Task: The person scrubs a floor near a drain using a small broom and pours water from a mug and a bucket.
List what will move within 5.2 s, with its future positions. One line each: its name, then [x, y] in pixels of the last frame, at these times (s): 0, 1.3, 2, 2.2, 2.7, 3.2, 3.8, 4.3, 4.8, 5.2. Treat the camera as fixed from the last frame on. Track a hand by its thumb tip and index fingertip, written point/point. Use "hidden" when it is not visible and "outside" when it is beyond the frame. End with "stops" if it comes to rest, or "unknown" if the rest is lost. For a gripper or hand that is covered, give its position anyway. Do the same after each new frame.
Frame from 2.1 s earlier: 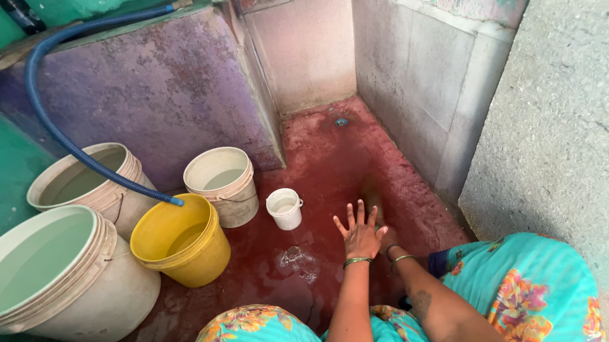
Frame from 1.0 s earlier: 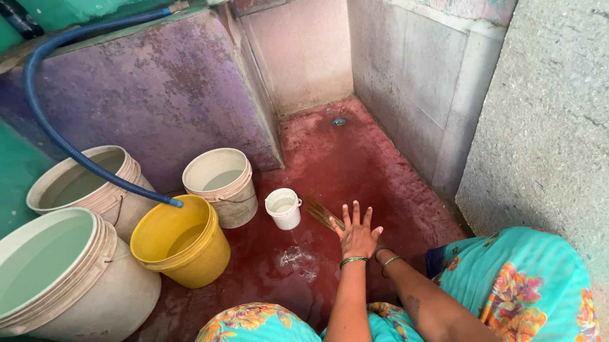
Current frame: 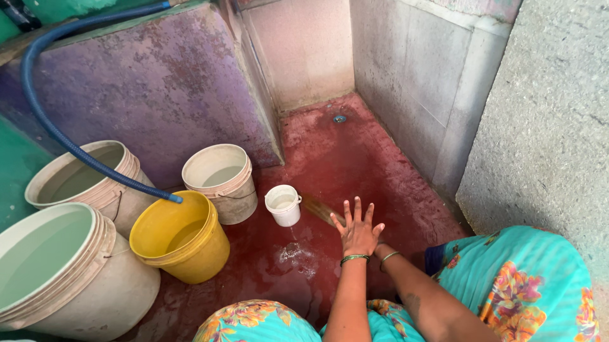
small straw hand broom: [325, 214] [396, 191] [376, 190] [387, 187] [324, 197] [367, 188] [320, 206] [351, 206] [342, 202] [332, 187]
left hand: [383, 225]/[371, 204] [383, 221]/[371, 200] [383, 218]/[371, 200] [382, 218]/[371, 200] [368, 208]/[357, 194] [364, 207]/[350, 196] [345, 218]/[343, 223] [354, 233]/[337, 230] [345, 230]/[331, 225] [335, 213]/[326, 208]
right hand: [349, 227]/[343, 223] [380, 219]/[388, 210] [368, 217]/[371, 206] [372, 212]/[378, 203] [350, 223]/[351, 215] [360, 211]/[371, 202] [354, 211]/[352, 201] [390, 208]/[385, 202] [384, 210]/[385, 196] [384, 208]/[386, 195]

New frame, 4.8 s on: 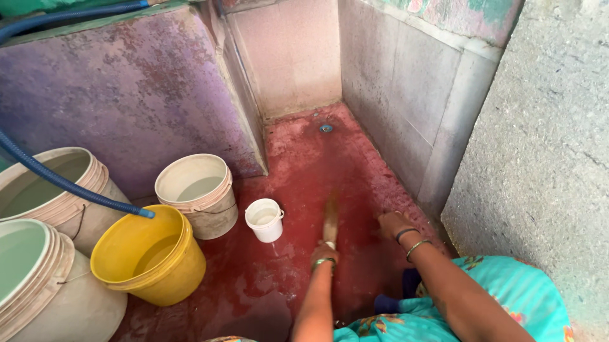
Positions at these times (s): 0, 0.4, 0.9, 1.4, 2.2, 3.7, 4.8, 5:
small straw hand broom: [331, 220] [321, 204] [371, 225] [293, 222] [296, 229] [361, 229] [306, 224] [311, 222]
left hand: [333, 251]/[318, 244] [323, 232]/[314, 226] [362, 257]/[351, 242] [310, 245]/[300, 249] [308, 254]/[299, 257] [345, 257]/[341, 243] [318, 249]/[308, 253] [320, 248]/[309, 248]
right hand: [374, 233]/[376, 217] [374, 230]/[377, 216] [378, 233]/[382, 226] [376, 234]/[374, 216] [372, 229]/[369, 201] [374, 235]/[372, 220] stops

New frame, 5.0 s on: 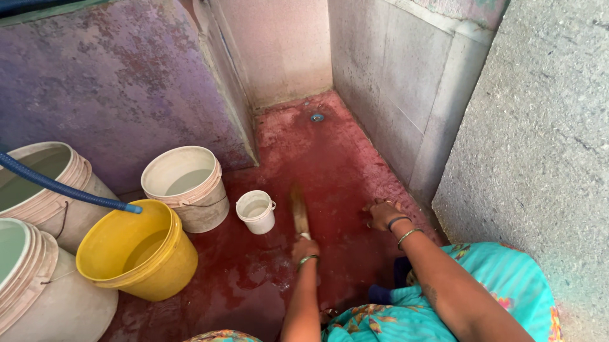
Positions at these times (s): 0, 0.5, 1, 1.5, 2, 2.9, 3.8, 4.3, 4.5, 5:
small straw hand broom: [300, 214] [334, 213] [319, 212] [301, 216] [356, 209] [348, 214] [350, 212] [288, 220] [301, 214] [337, 209]
left hand: [310, 240]/[299, 240] [331, 243]/[318, 237] [323, 241]/[313, 239] [306, 244]/[296, 244] [349, 240]/[338, 232] [349, 243]/[334, 236] [343, 243]/[330, 235] [299, 246]/[286, 246] [311, 240]/[303, 246] [334, 240]/[323, 241]

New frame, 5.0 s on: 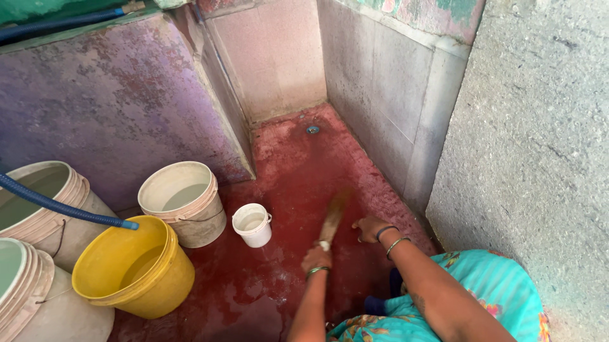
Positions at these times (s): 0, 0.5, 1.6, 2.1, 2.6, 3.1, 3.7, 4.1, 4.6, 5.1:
small straw hand broom: [332, 220] [307, 223] [347, 224] [293, 228] [353, 228] [293, 229] [348, 230] [288, 230] [356, 227] [292, 229]
left hand: [330, 251]/[318, 253] [311, 248]/[306, 251] [341, 257]/[330, 242] [298, 255]/[289, 258] [351, 260]/[336, 243] [305, 257]/[291, 244] [331, 264]/[338, 243] [304, 262]/[290, 245] [348, 257]/[347, 241] [304, 254]/[294, 257]

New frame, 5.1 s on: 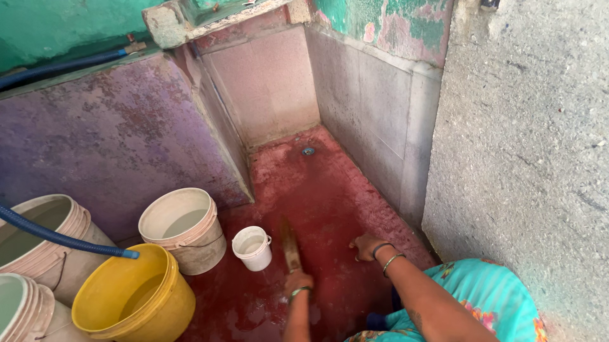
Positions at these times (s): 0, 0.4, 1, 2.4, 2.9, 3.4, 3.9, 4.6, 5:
small straw hand broom: [291, 249] [370, 227] [291, 251] [366, 227] [277, 251] [357, 234] [282, 250] [301, 245] [298, 244]
left hand: [304, 274]/[295, 278] [362, 275]/[357, 268] [307, 276]/[297, 275] [359, 277]/[356, 264] [292, 285]/[285, 276] [351, 281]/[351, 268] [295, 270]/[283, 278] [310, 276]/[302, 269] [312, 275]/[302, 266]

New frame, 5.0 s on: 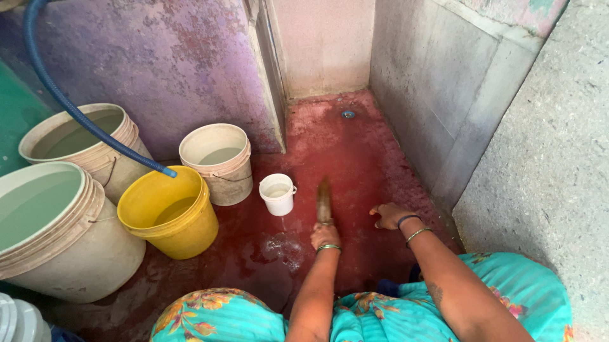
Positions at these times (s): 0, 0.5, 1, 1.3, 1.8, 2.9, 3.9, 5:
small straw hand broom: [324, 203] [332, 205] [334, 203] [369, 209] [307, 204] [323, 204] [316, 204] [351, 208]
left hand: [332, 235]/[323, 225] [329, 232]/[322, 228] [338, 228]/[329, 225] [358, 245]/[359, 232] [320, 233]/[308, 233] [331, 231]/[325, 230] [330, 235]/[319, 221] [358, 242]/[346, 230]
right hand: [377, 226]/[372, 212] [377, 226]/[372, 212] [376, 229]/[371, 215] [377, 229]/[372, 216] [377, 229]/[372, 216] [376, 229]/[371, 216] [375, 224]/[368, 200] [376, 227]/[369, 209]

